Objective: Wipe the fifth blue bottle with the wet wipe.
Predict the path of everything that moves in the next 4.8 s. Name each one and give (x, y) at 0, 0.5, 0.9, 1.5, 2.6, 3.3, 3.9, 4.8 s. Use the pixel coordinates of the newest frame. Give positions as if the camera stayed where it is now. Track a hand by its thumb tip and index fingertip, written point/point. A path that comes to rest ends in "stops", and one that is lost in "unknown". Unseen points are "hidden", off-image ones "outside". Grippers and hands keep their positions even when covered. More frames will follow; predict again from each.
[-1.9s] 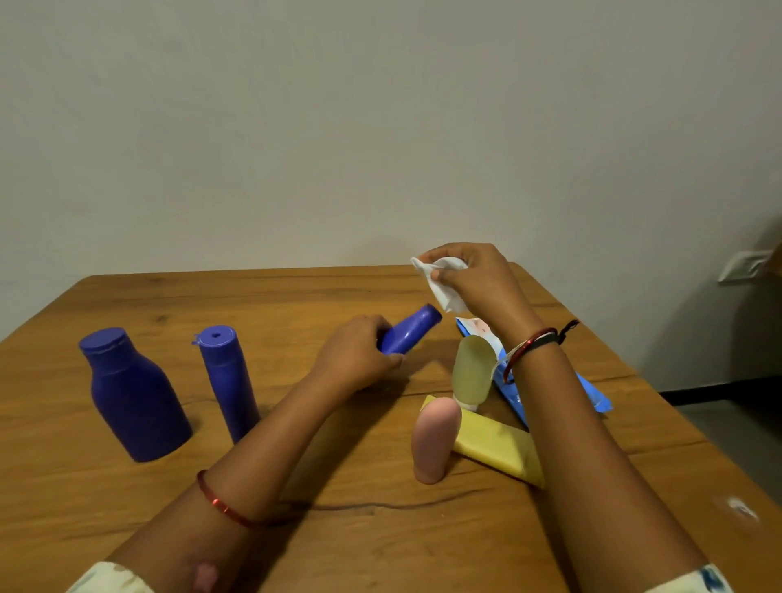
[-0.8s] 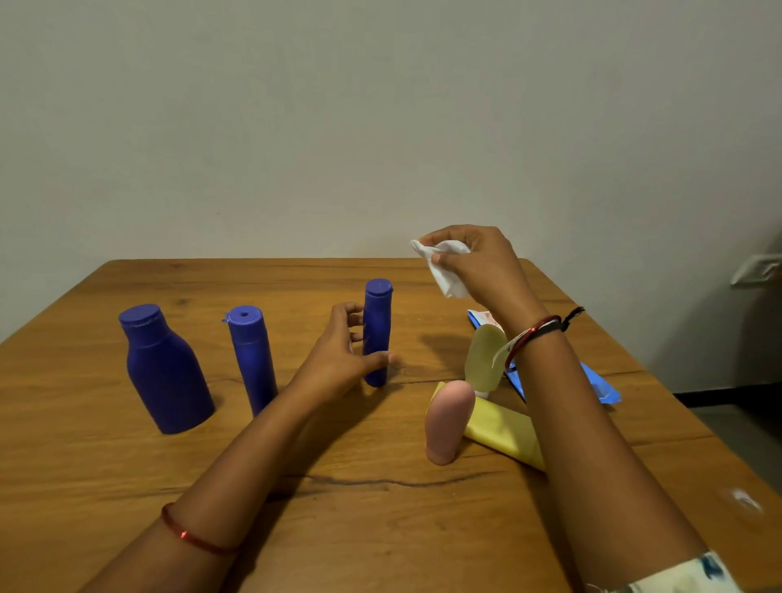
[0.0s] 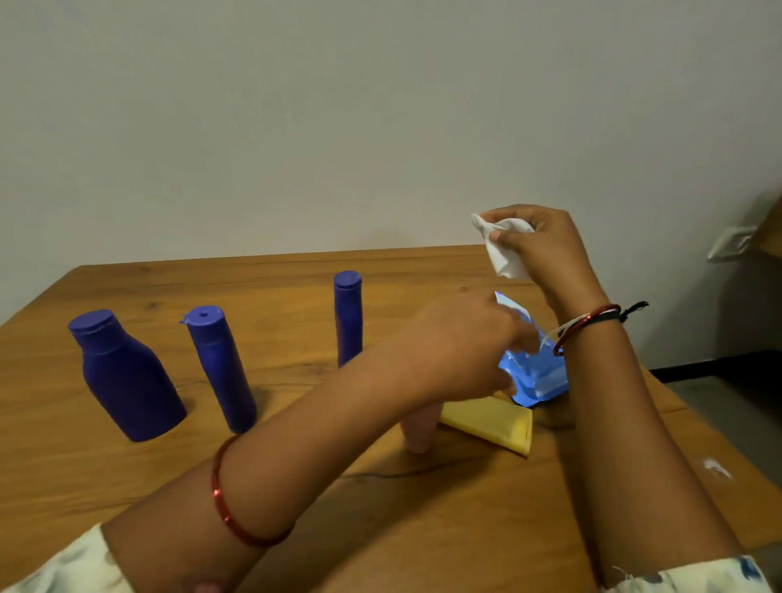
yellow bottle: (481, 419) (513, 430) (528, 371) (417, 263) (408, 315) (407, 311) (407, 310) (385, 316)
white wet wipe: (503, 245) (517, 263) (516, 270) (497, 287) (477, 301) (480, 301) (480, 302) (396, 239)
left hand: (526, 370)/(551, 332) (513, 414)/(512, 405) (541, 404)/(534, 344) (438, 266)/(420, 208) (437, 296)/(405, 255) (430, 286)/(398, 253) (430, 289)/(397, 252) (278, 275)/(284, 246)
right hand: (491, 234)/(482, 219) (505, 250)/(497, 238) (504, 259)/(500, 244) (485, 279)/(483, 264) (467, 294)/(461, 280) (469, 295)/(464, 279) (469, 296)/(464, 280) (380, 223)/(368, 209)

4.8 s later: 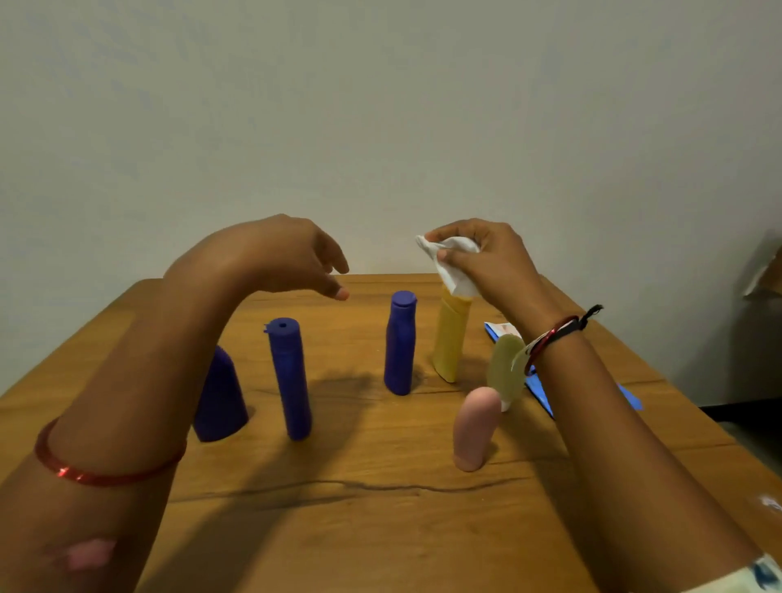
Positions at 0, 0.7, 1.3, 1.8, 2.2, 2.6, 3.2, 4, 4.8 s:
blue bottle with broken cap: (291, 378) (276, 326) (332, 159) (347, 176) (354, 196) (366, 201) (358, 187) (350, 207) (341, 204)
white wet wipe: (452, 263) (394, 267) (427, 171) (440, 181) (409, 210) (354, 231) (343, 245) (414, 180) (360, 256)
left hand: (347, 292)/(348, 266) (277, 298)/(278, 275) (307, 208)/(287, 176) (324, 228)/(302, 204) (336, 246)/(315, 219) (340, 259)/(332, 225) (335, 255)/(315, 227) (316, 242)/(329, 249) (327, 242)/(358, 257)
right hand: (438, 248)/(428, 235) (379, 252)/(368, 237) (423, 168)/(421, 138) (438, 190)/(432, 156) (410, 219)/(394, 186) (350, 244)/(332, 196) (344, 259)/(329, 212) (415, 192)/(409, 154) (364, 271)/(350, 231)

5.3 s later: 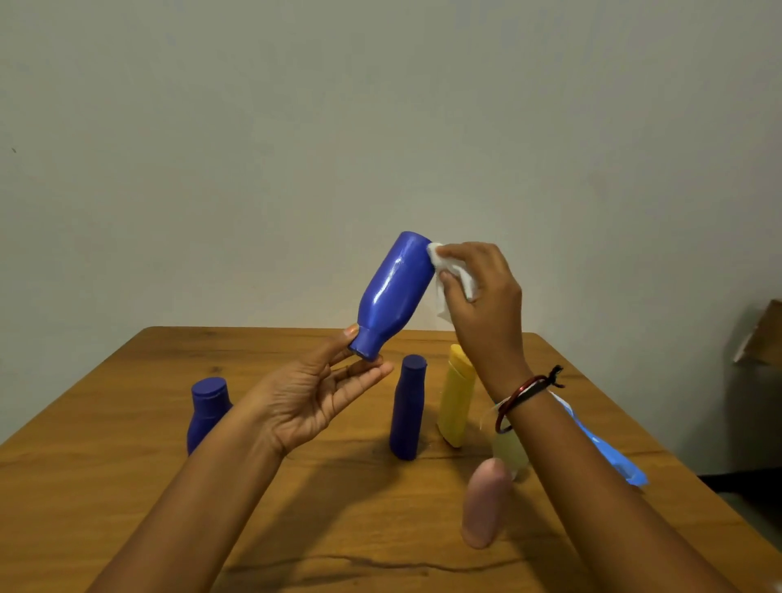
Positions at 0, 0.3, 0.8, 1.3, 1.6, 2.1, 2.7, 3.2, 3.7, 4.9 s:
blue bottle with broken cap: (395, 291) (400, 291) (384, 281) (384, 285) (390, 286) (342, 327) (348, 388) (345, 433) (350, 437) (357, 434)
white wet wipe: (451, 275) (395, 315) (397, 299) (387, 351) (401, 330) (374, 318) (373, 358) (389, 375) (401, 378) (448, 337)
left hand: (361, 339)/(376, 342) (362, 348)/(367, 345) (356, 331)/(374, 339) (357, 336)/(377, 335) (337, 327)/(346, 317) (347, 334)/(313, 275) (345, 352)/(315, 286) (359, 379)/(347, 316) (359, 389)/(350, 322) (400, 374)/(398, 315)
right hand: (446, 269)/(445, 246) (398, 332)/(385, 296) (396, 310)/(382, 277) (387, 370)/(371, 334) (397, 344)/(385, 307) (360, 320)/(349, 284) (353, 331)/(346, 319) (368, 356)/(361, 347) (386, 362)/(377, 349) (436, 325)/(430, 311)

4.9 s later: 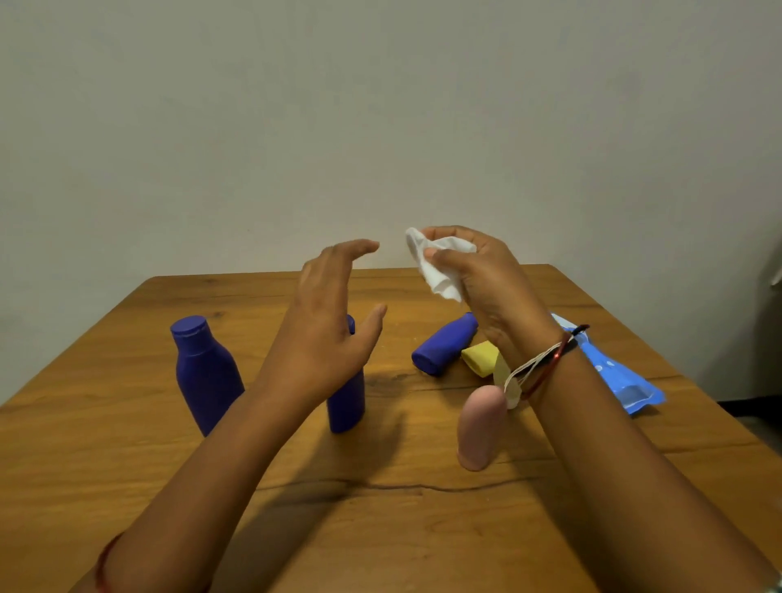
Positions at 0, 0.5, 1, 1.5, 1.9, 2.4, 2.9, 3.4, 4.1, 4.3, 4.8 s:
small blue bottle: (445, 345) (445, 345) (455, 324) (442, 320) (446, 321) (457, 332) stops
yellow bottle: (491, 356) (491, 356) (491, 356) (491, 356) (491, 356) (491, 356) (518, 346) (515, 338) (505, 319) (501, 321) (499, 317)
white wet wipe: (439, 263) (557, 261) (544, 291) (552, 298) (552, 300) (562, 299) (596, 295) (594, 294) (569, 301) stops
left hand: (385, 304)/(378, 240) (463, 319)/(451, 288) (460, 331)/(442, 318) (458, 325)/(441, 291) (461, 337)/(431, 279) (513, 264)/(511, 219) (549, 342)/(523, 312) (537, 349)/(531, 300) (522, 320)/(508, 269) (517, 314)/(501, 270) (510, 310)/(501, 269)
right hand: (425, 251)/(417, 235) (549, 249)/(545, 235) (538, 285)/(539, 274) (545, 289)/(548, 279) (545, 292)/(545, 282) (556, 290)/(555, 280) (592, 288)/(589, 276) (589, 286)/(588, 277) (564, 296)/(563, 285) stops

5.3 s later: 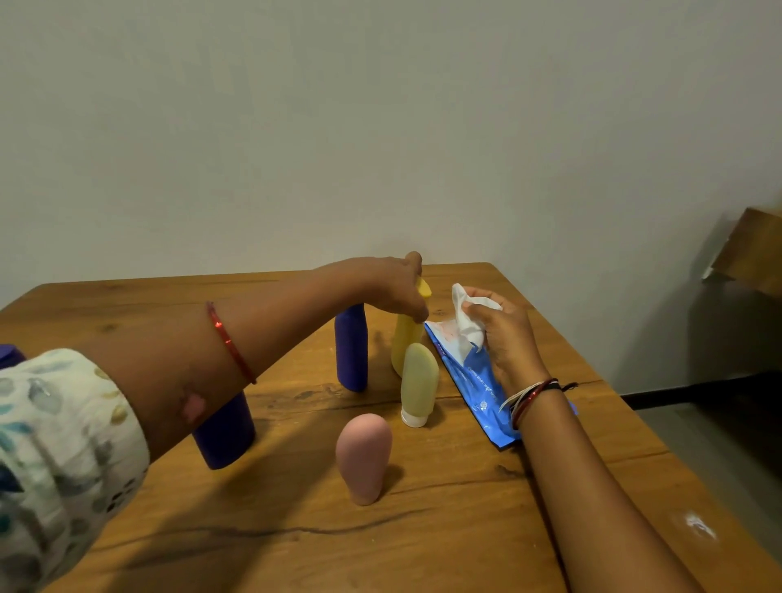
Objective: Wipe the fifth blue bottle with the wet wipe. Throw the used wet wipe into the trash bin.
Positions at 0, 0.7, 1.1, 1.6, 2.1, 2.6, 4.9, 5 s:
yellow bottle: (409, 326) (409, 326) (410, 325) (410, 322) (387, 343) stops
white wet wipe: (469, 314) (464, 320) (460, 322) (459, 323) (471, 294) (369, 242) hidden outside
left hand: (425, 317)/(419, 271) (426, 316)/(417, 271) (432, 309)/(419, 269) (438, 306)/(418, 259) (399, 265)/(388, 207) (161, 325)/(162, 256) outside outside
right hand: (464, 305)/(462, 292) (457, 311)/(455, 298) (452, 312)/(450, 300) (450, 313)/(447, 300) (461, 285)/(454, 275) (321, 222)/(303, 200) unknown

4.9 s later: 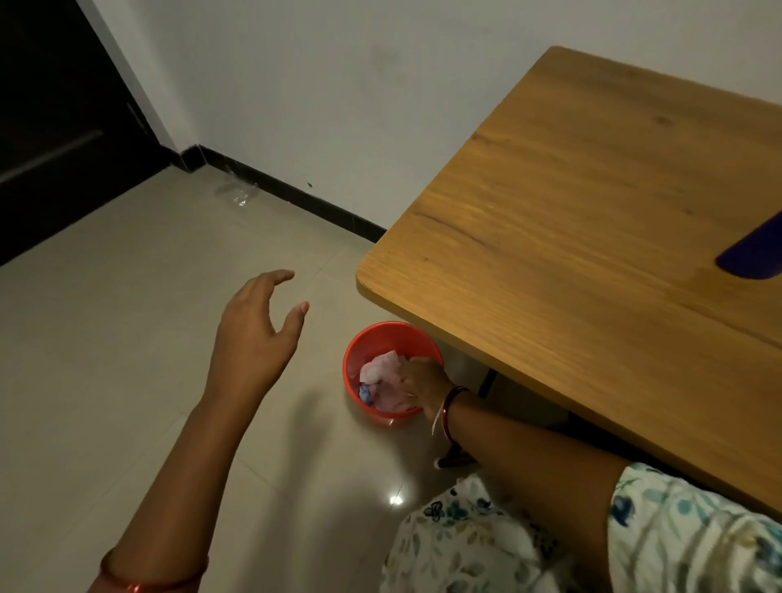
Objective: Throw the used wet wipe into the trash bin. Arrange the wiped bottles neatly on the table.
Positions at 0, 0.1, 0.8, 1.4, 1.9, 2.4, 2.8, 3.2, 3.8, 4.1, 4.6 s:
large blue bottle: (758, 251) (758, 251) (758, 251) (758, 251) (758, 251) outside outside outside outside outside outside
white wet wipe: hidden (381, 371) (406, 389) (406, 389) hidden hidden hidden hidden hidden hidden hidden
left hand: (303, 302)/(288, 270) (307, 299)/(291, 267) (357, 207)/(325, 135) outside outside/(771, 68) (738, 162)/(718, 135) (752, 182)/(714, 142) (759, 182)/(718, 141) (754, 185)/(714, 144) (773, 193)/(730, 148) (780, 202)/(731, 158)

